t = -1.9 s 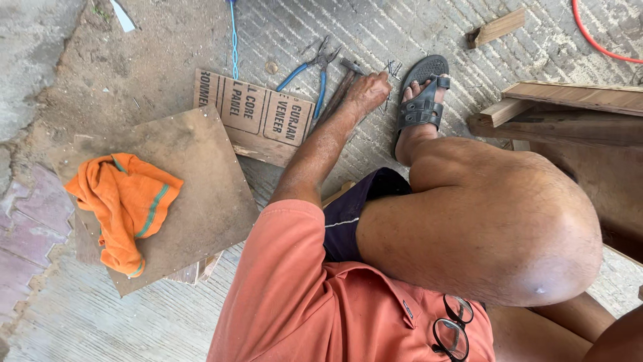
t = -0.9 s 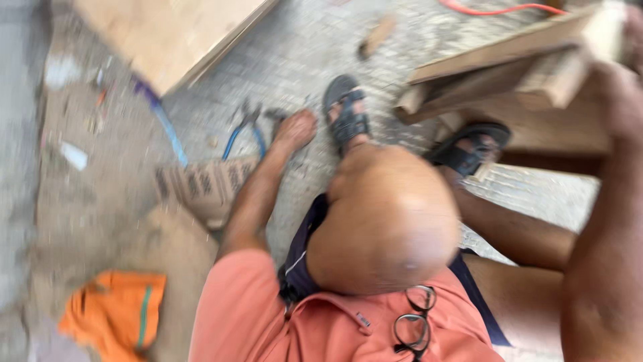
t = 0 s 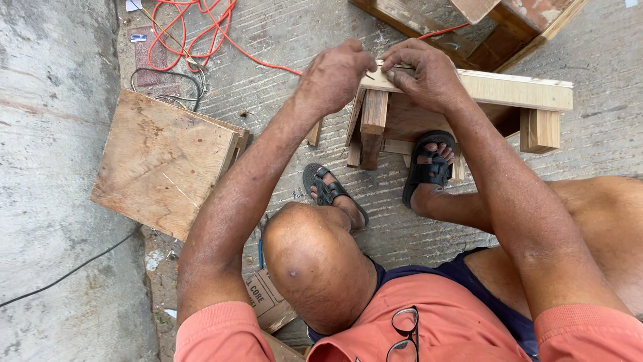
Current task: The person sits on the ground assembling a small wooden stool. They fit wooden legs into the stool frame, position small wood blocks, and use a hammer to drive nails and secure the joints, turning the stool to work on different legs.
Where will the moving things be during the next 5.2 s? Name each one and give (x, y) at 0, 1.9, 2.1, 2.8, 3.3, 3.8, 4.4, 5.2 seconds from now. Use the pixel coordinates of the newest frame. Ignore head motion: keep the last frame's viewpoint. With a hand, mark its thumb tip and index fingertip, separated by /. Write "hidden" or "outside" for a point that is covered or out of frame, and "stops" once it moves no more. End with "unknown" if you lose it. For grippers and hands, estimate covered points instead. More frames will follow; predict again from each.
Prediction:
small wooden stool: (447, 113) (439, 112) (438, 108) (453, 113) stops
hammer: hidden (293, 236) (280, 212) (336, 89) (352, 81) (324, 75) (355, 83) outside
metal nail: (370, 76) hidden hidden hidden (381, 68) stops
left hand: (363, 67)/(373, 65) (315, 248)/(298, 243) (293, 230)/(285, 229) (323, 138)/(325, 126) (331, 127)/(330, 110) (306, 128)/(308, 108) (328, 136)/(326, 118) (273, 112)/(273, 92)
right hand: (389, 76)/(387, 68) (423, 68)/(425, 61) (403, 70)/(404, 64) (381, 77)/(387, 70) (377, 78)/(384, 72) (392, 104)/(380, 47) (392, 87)/(386, 58) (384, 97)/(387, 70)

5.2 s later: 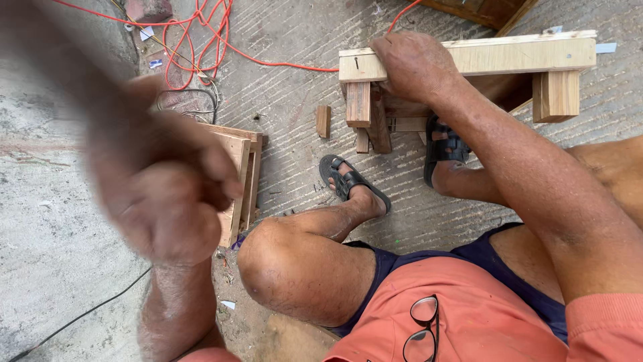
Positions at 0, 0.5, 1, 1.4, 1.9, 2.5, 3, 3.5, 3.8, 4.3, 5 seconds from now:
small wooden stool: (467, 82) (468, 82) (467, 82) (467, 82) (466, 82) (465, 86) (466, 82) (461, 74) (455, 69) stops
hammer: (70, 70) (63, 207) (86, 236) (72, 253) (198, 130) (304, 90) (280, 69) hidden hidden hidden hidden
long dark wooden block: (380, 129) (380, 129) (380, 129) (380, 129) (380, 129) (380, 129) (380, 129) (380, 129) (380, 129) (371, 117) (387, 90)
left hand: (234, 141)/(235, 118) (222, 177)/(223, 146) (252, 175)/(241, 147) (246, 170)/(251, 153) (293, 141)/(289, 135) (287, 149)/(282, 148) (278, 151)/(279, 161) (338, 244)/(336, 249) (276, 226)/(274, 224) (383, 123)/(359, 104) (396, 108)/(363, 96)
right hand: (382, 79)/(381, 50) (383, 80)/(381, 49) (385, 76)/(383, 53) (382, 78)/(382, 51) (386, 79)/(383, 55) (384, 75)/(381, 53) (380, 82)/(384, 61) (396, 74)/(393, 36) (407, 52)/(397, 8) (406, 52)/(400, 13) (429, 25)/outside

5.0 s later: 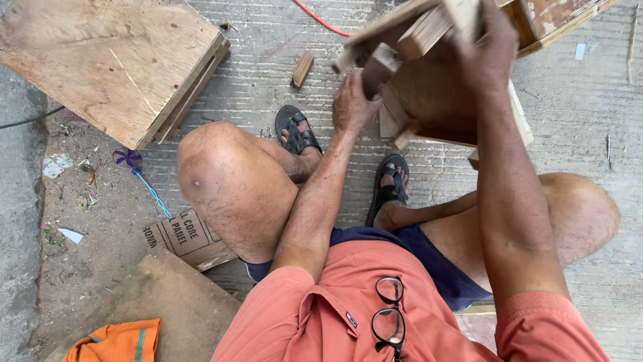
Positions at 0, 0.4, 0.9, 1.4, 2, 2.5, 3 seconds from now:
small wooden stool: (442, 80) (405, 43) (395, 39) (392, 34) (392, 40) (398, 53) (399, 67)
long dark wooden block: (377, 72) (350, 86) (406, 87) (398, 74) (416, 103) (423, 107) (415, 111)
left hand: (379, 91)/(356, 64) (360, 103)/(336, 80) (406, 110)/(392, 78) (394, 86)/(379, 65) (426, 120)/(407, 93) (431, 125)/(412, 98) (429, 123)/(410, 94)
right hand: (451, 29)/outside (454, 17)/outside (461, 59)/(477, 32) (471, 63)/(472, 41) (484, 63)/(476, 44) (490, 69)/(487, 46) (480, 70)/(475, 48)

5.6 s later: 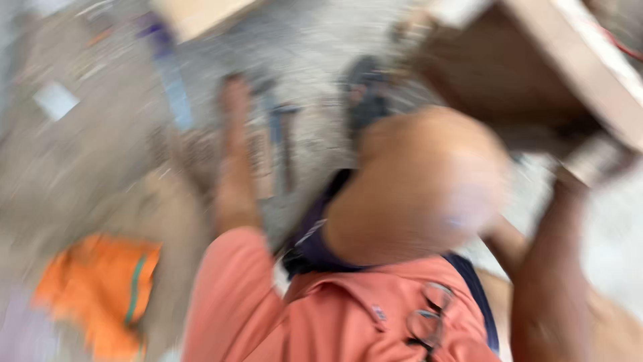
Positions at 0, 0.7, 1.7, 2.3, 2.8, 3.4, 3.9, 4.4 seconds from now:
small wooden stool: hidden (514, 80) (490, 54) (503, 67) (512, 76) (510, 62) (508, 53) (503, 54)
hammer: (287, 146) (287, 146) (287, 146) (287, 146) (276, 118) outside (609, 70) (576, 74)
metal nail: hidden hidden hidden hidden hidden outside (637, 89) (633, 89)
left hand: (242, 68)/(235, 72) (598, 5)/(597, 17) outside (310, 90)/(298, 77) (293, 128)/(281, 123) (484, 103)/(480, 25) (545, 149)/(543, 96) (519, 131)/(528, 83)

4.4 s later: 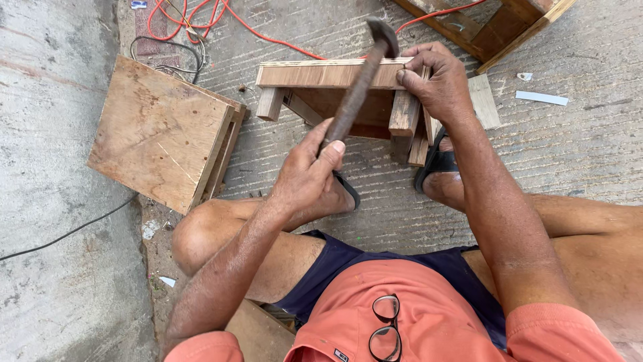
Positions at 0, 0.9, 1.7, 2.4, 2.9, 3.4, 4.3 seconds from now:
hammer: (357, 90) (347, 98) (363, 96) (65, 7) (77, 94) (58, 126) (193, 42)
left hand: (338, 147)/(331, 117) (336, 149)/(335, 125) (341, 129)/(325, 114) (196, 103)/(210, 91) (145, 123)/(174, 98) (184, 163)/(191, 138) (254, 150)/(251, 114)
right hand: (400, 78)/(408, 78) (395, 136)/(443, 49) (393, 141)/(435, 51) (392, 143)/(433, 53) (393, 141)/(434, 51) (391, 143)/(432, 55) (391, 141)/(433, 49)

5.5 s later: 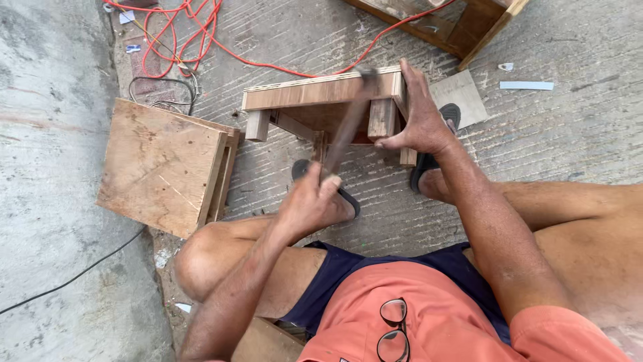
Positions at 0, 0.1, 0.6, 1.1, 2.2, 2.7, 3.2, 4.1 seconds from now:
small wooden stool: (327, 111) (327, 108) (335, 109) (332, 109) (323, 126) (329, 114) (375, 93) (431, 103)
hammer: (347, 126) (349, 124) (211, 179) hidden hidden hidden hidden hidden
long dark wooden block: (388, 157) (388, 157) (388, 157) (388, 157) (388, 148) (398, 119) (378, 129) (378, 152)
left hand: (328, 171)/(323, 172) (329, 177)/(325, 171) (220, 215)/(215, 214) (234, 240)/(227, 234) (415, 130)/(389, 107) (417, 107)/(395, 93) (390, 119)/(366, 108) (391, 125)/(361, 122)
right hand: (378, 150)/(405, 58) (378, 148)/(405, 57) (403, 84)/(410, 44) (396, 65)/(402, 45) (362, 127)/(357, 78) (352, 105)/(321, 77) (412, 66)/(383, 44) (471, 86)/(444, 60)

